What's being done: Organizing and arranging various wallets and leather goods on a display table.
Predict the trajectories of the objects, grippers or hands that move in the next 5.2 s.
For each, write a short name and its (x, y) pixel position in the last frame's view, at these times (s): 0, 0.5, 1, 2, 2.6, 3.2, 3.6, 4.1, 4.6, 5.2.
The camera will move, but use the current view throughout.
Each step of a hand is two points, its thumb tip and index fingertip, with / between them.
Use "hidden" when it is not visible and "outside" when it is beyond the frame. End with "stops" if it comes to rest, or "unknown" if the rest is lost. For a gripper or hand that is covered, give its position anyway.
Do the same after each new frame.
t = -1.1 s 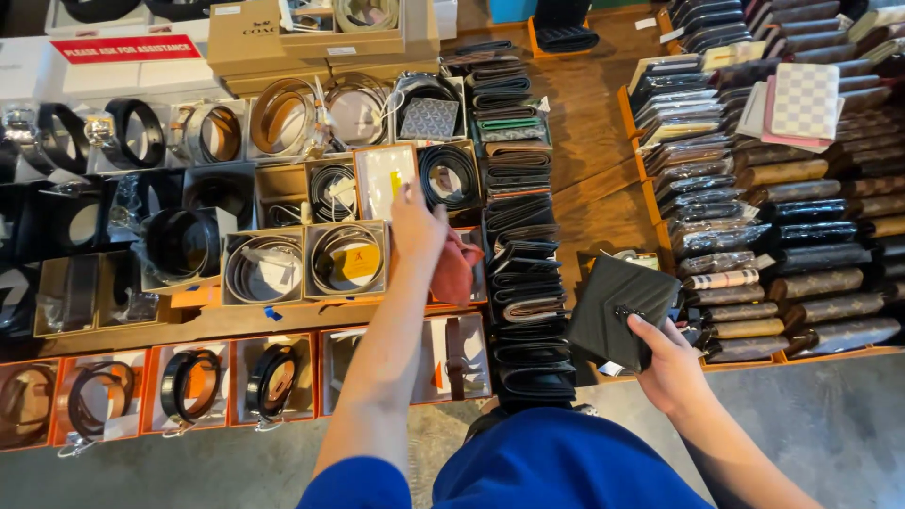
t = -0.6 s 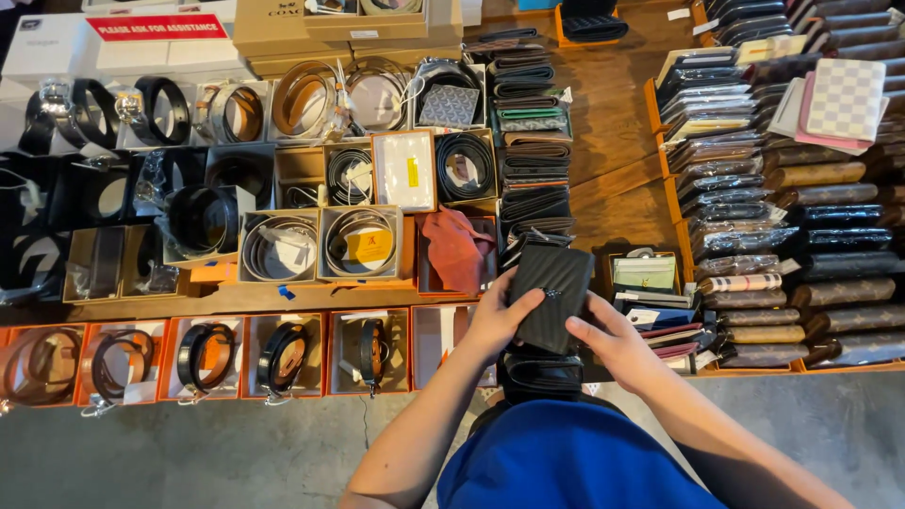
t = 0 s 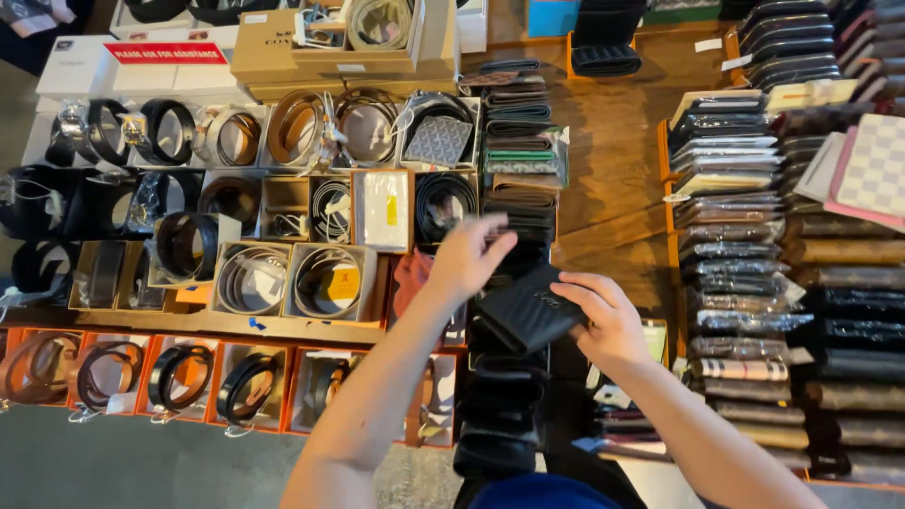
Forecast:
black chevron quilted wallet: (532, 310) (610, 323) (611, 158) (578, 152) stops
brown checkered card holder: hidden hidden hidden (755, 125) (678, 189) (672, 188) (671, 181) (687, 180) (687, 203) (687, 203)
left hand: (515, 239)/(505, 223) (470, 106)/(464, 90) (459, 108)/(469, 93) (671, 206)/(675, 177) (647, 225)/(647, 211) (651, 192)/(648, 190) (653, 192)/(656, 189) (589, 268)/(591, 251) (520, 319)/(504, 279) (493, 307)/(495, 284)
right hand: (570, 312)/(552, 286) (625, 342)/(639, 291) (626, 168)/(641, 155) (792, 119)/(778, 102) (694, 184)/(683, 174) (683, 191)/(683, 194) (682, 195)/(676, 189) (668, 197)/(666, 188) (531, 234)/(522, 194) (527, 244)/(526, 229)

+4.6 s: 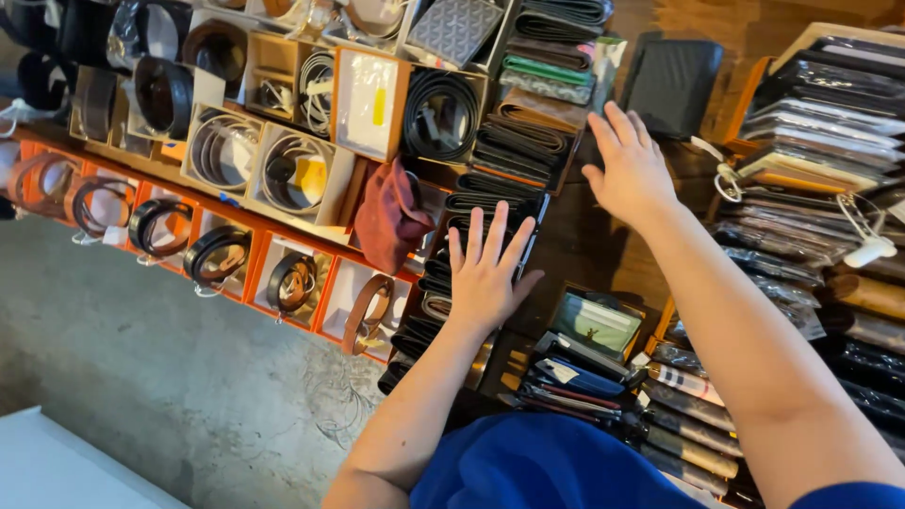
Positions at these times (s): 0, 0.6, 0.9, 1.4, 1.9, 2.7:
left hand: (539, 268)/(534, 220) (514, 245)/(523, 222) (512, 254)/(524, 238) (486, 373)/(496, 320) (496, 379)/(507, 329) (574, 399)/(594, 372)
right hand: (587, 173)/(594, 119) (580, 183)/(585, 164) (534, 325)/(535, 284) (504, 377)/(509, 344) (520, 432)/(532, 414) outside

